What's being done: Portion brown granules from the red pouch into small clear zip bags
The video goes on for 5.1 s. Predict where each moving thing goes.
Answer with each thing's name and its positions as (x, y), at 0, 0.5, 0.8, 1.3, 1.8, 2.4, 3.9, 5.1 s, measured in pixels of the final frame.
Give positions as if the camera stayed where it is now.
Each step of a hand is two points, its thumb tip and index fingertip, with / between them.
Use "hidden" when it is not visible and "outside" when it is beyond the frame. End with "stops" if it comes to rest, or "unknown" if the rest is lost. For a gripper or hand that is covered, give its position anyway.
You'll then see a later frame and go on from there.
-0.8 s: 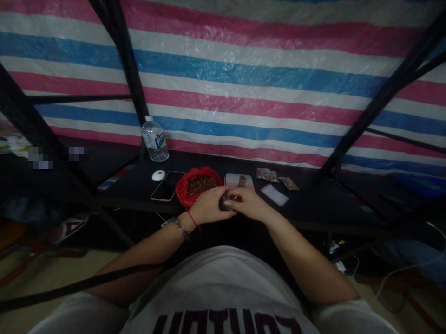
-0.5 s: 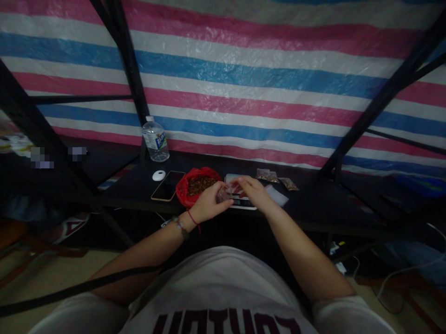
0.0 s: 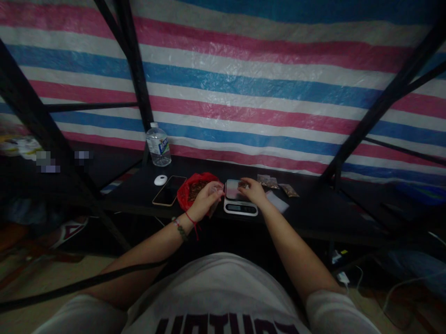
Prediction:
small clear zip bag of brown granules: (215, 203) (225, 199) (228, 200) (220, 200) (215, 205) (228, 212) (231, 203) (233, 208)
left hand: (222, 190)/(223, 187) (233, 206)/(230, 195) (238, 210)/(235, 201) (228, 198)/(228, 195) (217, 188)/(229, 193) (226, 200)/(238, 206) (226, 193)/(225, 192) (230, 199)/(230, 199)
right hand: (239, 188)/(239, 180) (233, 201)/(235, 189) (234, 202)/(232, 184) (238, 201)/(234, 180) (242, 189)/(243, 177) (237, 201)/(237, 202) (238, 193)/(239, 195) (230, 199)/(230, 200)

